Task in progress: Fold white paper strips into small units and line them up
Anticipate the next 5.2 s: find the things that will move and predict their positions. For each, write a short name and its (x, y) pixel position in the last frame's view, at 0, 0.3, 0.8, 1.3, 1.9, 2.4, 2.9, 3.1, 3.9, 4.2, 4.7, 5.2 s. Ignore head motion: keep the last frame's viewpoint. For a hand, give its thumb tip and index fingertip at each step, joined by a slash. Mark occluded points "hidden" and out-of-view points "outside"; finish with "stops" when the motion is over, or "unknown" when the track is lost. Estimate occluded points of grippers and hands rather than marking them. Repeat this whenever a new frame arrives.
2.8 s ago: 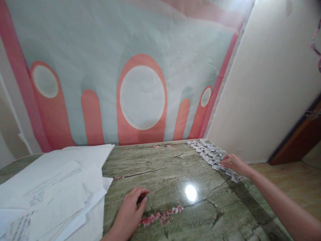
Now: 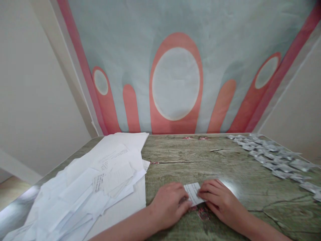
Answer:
white paper slip with printed text: (193, 193) (191, 191) (191, 189) (188, 187) stops
left hand: (193, 205)/(189, 202) (191, 202)/(187, 202) (184, 191)/(185, 195) (194, 211)/(193, 194) (199, 227)/(194, 194) unknown
right hand: (205, 198)/(197, 197) (203, 199)/(198, 199) (198, 186)/(201, 193) (196, 184)/(200, 191) (198, 186)/(200, 188) (199, 185)/(196, 185) (200, 188)/(197, 188) (202, 189)/(195, 188) (205, 204)/(194, 192) stops

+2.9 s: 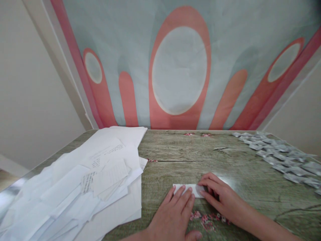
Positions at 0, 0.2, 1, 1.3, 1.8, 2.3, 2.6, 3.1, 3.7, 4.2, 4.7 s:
white paper slip with printed text: (189, 190) (189, 190) (188, 189) (188, 189) (189, 189) (190, 190) (190, 190) (194, 195) (190, 193) stops
left hand: (202, 238)/(196, 200) (202, 239)/(196, 199) (202, 239)/(197, 197) (203, 240)/(197, 198) (201, 233)/(198, 197) (197, 220)/(193, 198) (185, 209)/(190, 188) (181, 209)/(195, 194) (183, 203)/(191, 202) (185, 209)/(190, 203) (181, 206)/(189, 202)
right hand: (204, 192)/(199, 191) (205, 193)/(197, 191) (208, 209)/(196, 195) (206, 210)/(196, 195) (208, 212)/(196, 197) (207, 211)/(196, 196) (205, 208)/(195, 197) (206, 210)/(194, 202) (205, 201)/(195, 202) stops

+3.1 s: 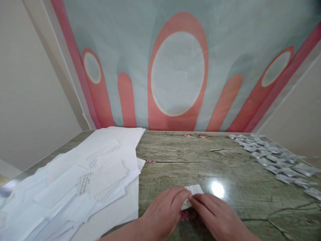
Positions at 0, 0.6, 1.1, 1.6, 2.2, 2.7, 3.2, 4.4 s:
white paper slip with printed text: (191, 195) (187, 193) (187, 195) (187, 194) (189, 196) (190, 198) (186, 192) (184, 187)
left hand: (178, 209)/(191, 195) (180, 204)/(188, 202) (181, 209)/(186, 204) (178, 207)/(186, 202) (177, 204)/(187, 201) (187, 216)/(192, 201) (182, 205)/(185, 201) outside/(191, 197)
right hand: (202, 211)/(191, 202) (201, 202)/(192, 203) (201, 201)/(191, 203) (200, 201)/(191, 203) (202, 197)/(191, 192) (203, 194)/(195, 193) (198, 201)/(195, 204) (198, 188)/(192, 182)

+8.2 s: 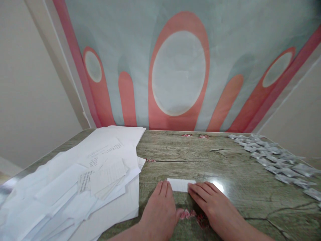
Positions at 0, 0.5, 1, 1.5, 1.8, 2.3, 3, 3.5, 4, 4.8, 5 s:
white paper slip with printed text: (181, 185) (180, 185) (179, 188) (178, 187) (179, 187) (187, 183) (185, 180) (184, 173) stops
left hand: (183, 209)/(173, 189) (172, 198)/(169, 190) (175, 198)/(172, 187) (174, 197)/(171, 188) (175, 195)/(173, 193) (183, 203)/(190, 185) (177, 186)/(184, 186) (179, 179)/(180, 185) (180, 181)/(181, 170) (195, 210)/(190, 180) unknown
right hand: (198, 201)/(187, 192) (201, 200)/(188, 191) (199, 198)/(189, 192) (197, 200)/(188, 194) (198, 199)/(185, 191) (197, 187)/(189, 187) (198, 185)/(191, 185) (192, 177)/(193, 184) (190, 173)/(195, 179) (190, 167)/(187, 167) (189, 164)/(188, 168)

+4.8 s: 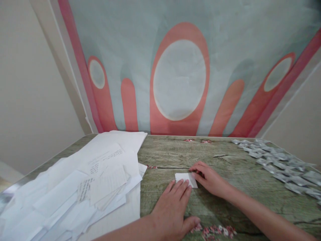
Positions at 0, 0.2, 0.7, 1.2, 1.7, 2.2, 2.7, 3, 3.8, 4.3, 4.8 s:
right hand: (194, 174)/(190, 174) (193, 171)/(192, 176) (193, 174)/(194, 177) (194, 175)/(194, 177) (193, 174)/(194, 176) (194, 174)/(193, 175) (200, 196)/(188, 188) (203, 198)/(188, 188) (202, 199)/(191, 190) (204, 196)/(194, 193) (200, 195)/(192, 190)

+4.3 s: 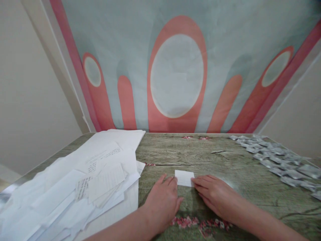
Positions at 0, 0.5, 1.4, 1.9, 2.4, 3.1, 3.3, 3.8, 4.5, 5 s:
left hand: (184, 198)/(180, 185) (186, 197)/(187, 187) (187, 200)/(187, 188) (187, 200)/(188, 188) (189, 207)/(189, 189) (190, 208)/(188, 187) stops
right hand: (201, 192)/(191, 189) (197, 191)/(190, 186) (199, 188)/(190, 183) (196, 189)/(191, 187) (196, 190)/(191, 191) (194, 187)/(191, 189) (193, 183)/(194, 186) (192, 180)/(195, 184) stops

